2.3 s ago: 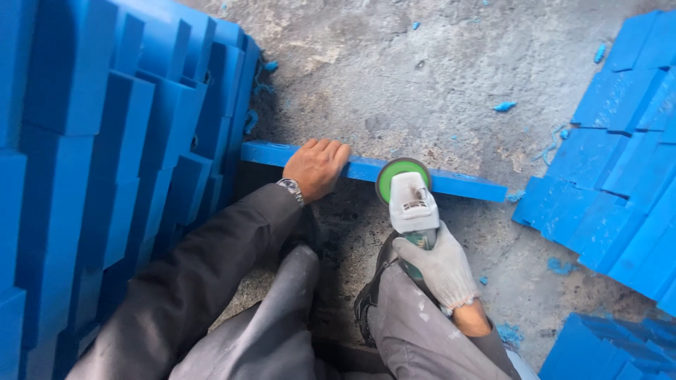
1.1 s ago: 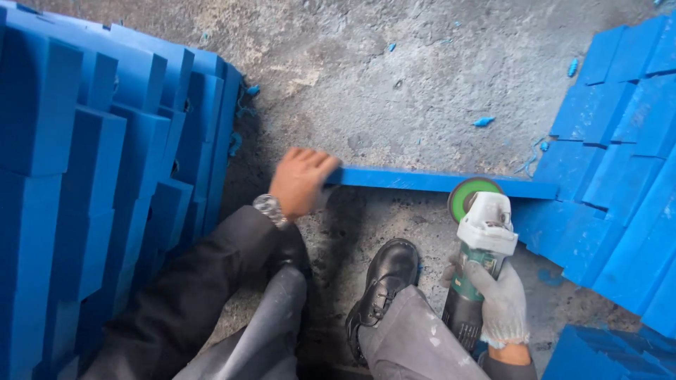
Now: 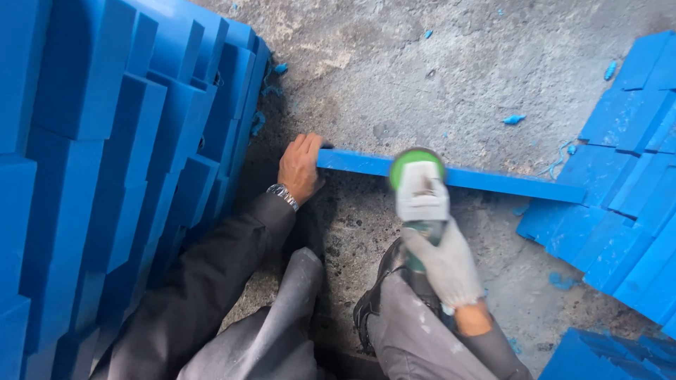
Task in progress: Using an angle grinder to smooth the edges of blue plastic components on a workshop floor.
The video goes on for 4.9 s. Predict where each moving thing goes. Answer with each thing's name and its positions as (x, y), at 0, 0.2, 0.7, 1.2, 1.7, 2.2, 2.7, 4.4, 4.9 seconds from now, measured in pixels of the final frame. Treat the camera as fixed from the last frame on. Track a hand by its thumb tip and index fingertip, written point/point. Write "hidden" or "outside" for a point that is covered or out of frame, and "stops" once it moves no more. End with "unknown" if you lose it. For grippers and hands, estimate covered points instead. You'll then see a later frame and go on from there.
angle grinder with green disc: (424, 216) (410, 211) (359, 209) (353, 208) (349, 204) (371, 212) (503, 246) (620, 328) (579, 316)
blue plastic plank with two holes: (450, 177) (453, 172) (444, 176) (439, 173) (440, 170) (435, 176) (446, 181) (531, 113) (523, 106)
left hand: (319, 173)/(326, 148) (318, 174)/(323, 147) (314, 169)/(319, 149) (313, 168)/(318, 151) (316, 165)/(320, 150) (317, 161)/(318, 152) (319, 172)/(327, 154) (490, 182)/(542, 150) (491, 185)/(552, 147)
right hand: (401, 237)/(419, 225) (389, 235)/(409, 219) (338, 225)/(366, 205) (333, 228)/(361, 205) (328, 222)/(358, 202) (360, 230)/(376, 218) (494, 254)/(500, 239) (572, 369)/(600, 281) (528, 364)/(595, 268)

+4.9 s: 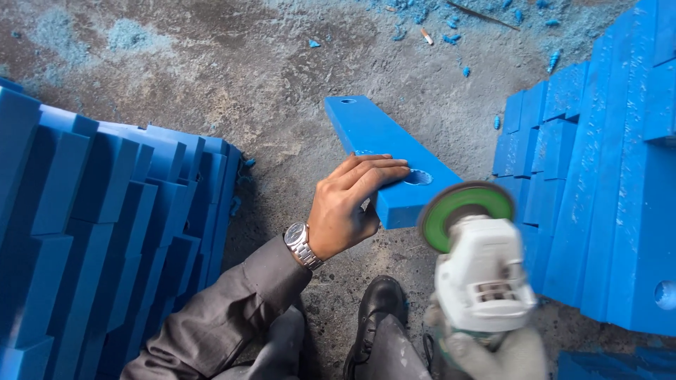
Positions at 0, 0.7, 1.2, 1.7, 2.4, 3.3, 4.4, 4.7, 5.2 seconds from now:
angle grinder with green disc: (482, 290) (503, 292) (522, 285) (585, 315) (480, 290) (472, 294) (471, 298) (482, 315) (470, 305)
blue plastic plank with two holes: (387, 151) (388, 152) (380, 149) (399, 175) (362, 231) (360, 241) stops
left hand: (389, 203)/(405, 171) (396, 204)/(410, 170) (372, 193)/(390, 171) (364, 162)/(378, 156) (378, 236)/(389, 223) (328, 248)/(332, 232) (333, 254)/(332, 231) (332, 248)/(332, 232) (332, 249)/(332, 232)
right hand: (454, 337)/(486, 253) (475, 332)/(496, 256) (516, 313)/(523, 266) (540, 327)/(545, 290) (475, 298)/(472, 287) (448, 290)/(458, 291) (450, 290)/(454, 297) (481, 312)/(477, 304) (463, 307)/(462, 300)

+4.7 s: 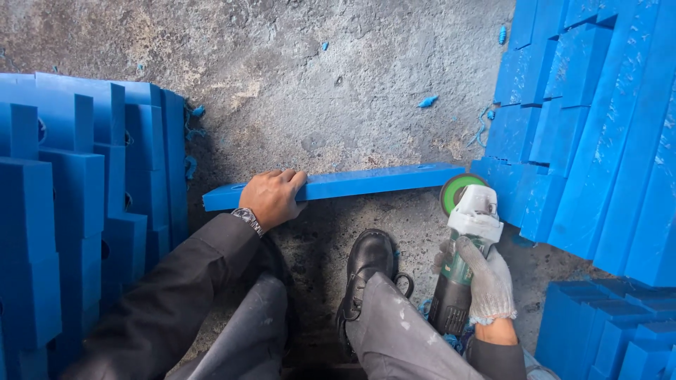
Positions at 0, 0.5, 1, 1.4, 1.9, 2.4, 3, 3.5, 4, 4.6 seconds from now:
angle grinder with green disc: (466, 245) (453, 237) (383, 219) (411, 219) (417, 208) (377, 206) (352, 211) (413, 228) (517, 258) (489, 249)
blue plastic plank with two holes: (336, 185) (331, 186) (343, 181) (371, 177) (381, 159) (383, 152) (380, 152) (231, 132) (289, 82) (310, 88)
left hand: (301, 196)/(297, 180) (300, 197)/(296, 180) (282, 201)/(280, 184) (258, 206)/(264, 195) (273, 218)/(276, 188) (279, 211)/(279, 185) (278, 212)/(278, 187) (226, 173)/(166, 128) (322, 170)/(322, 143) (330, 170)/(326, 132)
right hand: (465, 243)/(461, 233) (445, 241)/(445, 232) (362, 240)/(381, 227) (396, 233)/(407, 225) (402, 214)/(409, 202) (348, 222)/(367, 214) (337, 232)/(349, 217) unknown

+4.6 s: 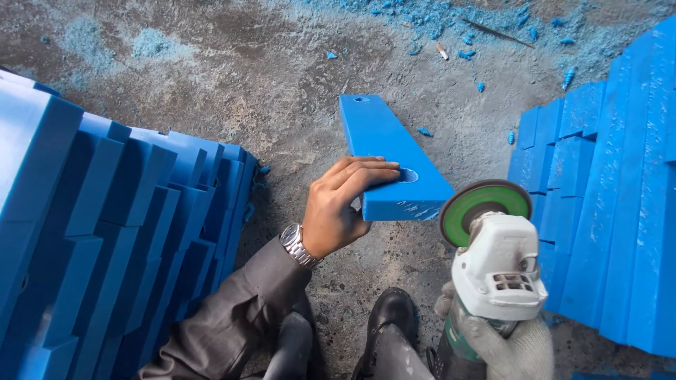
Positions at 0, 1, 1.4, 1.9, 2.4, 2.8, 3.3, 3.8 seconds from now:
angle grinder with green disc: (493, 287) (457, 289) (467, 291) (479, 292) (500, 291) (441, 287) (453, 293) (496, 289)
blue plastic plank with two holes: (389, 150) (387, 148) (383, 146) (382, 148) (382, 148) (382, 144) (379, 148) (369, 171)
left hand: (388, 202)/(395, 175) (389, 211)/(405, 179) (382, 205)/(397, 176) (381, 202)/(390, 174) (381, 202)/(390, 175) (393, 209)/(396, 177) (380, 213)/(399, 188) (353, 284)/(351, 284)
right hand: (466, 324)/(478, 274) (434, 330)/(451, 289) (440, 329)/(463, 283) (451, 326)/(470, 270) (473, 325)/(490, 265) (421, 332)/(447, 279) (439, 337)/(461, 279) (490, 304)/(490, 276)

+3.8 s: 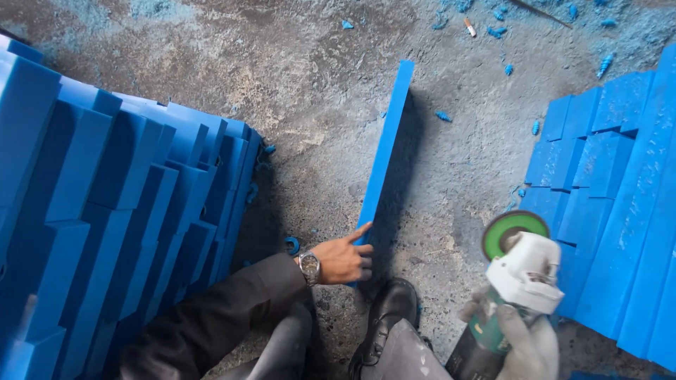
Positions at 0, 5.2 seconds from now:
angle grinder with green disc: (512, 293) outside
left hand: (361, 274)/(358, 274) outside
right hand: (505, 309)/(506, 278) outside

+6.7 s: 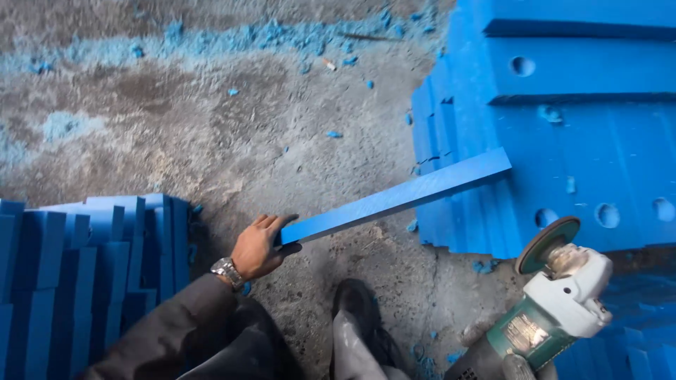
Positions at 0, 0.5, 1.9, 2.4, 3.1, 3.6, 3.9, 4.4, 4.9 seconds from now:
angle grinder with green disc: hidden (477, 292) (400, 288) (418, 296) (375, 291) (350, 281) (376, 277) (355, 280) (283, 289)
blue plastic plank with two holes: (391, 199) (324, 242) (319, 256) (321, 257) (324, 256) (340, 245) (330, 253) stops
left hand: (294, 250)/(287, 229) (246, 279)/(239, 263) (243, 269)/(240, 256) (242, 269)/(240, 259) (243, 273)/(243, 258) (253, 279)/(256, 257) (236, 294)/(238, 270) (239, 298)/(240, 274) (244, 296)/(239, 275)

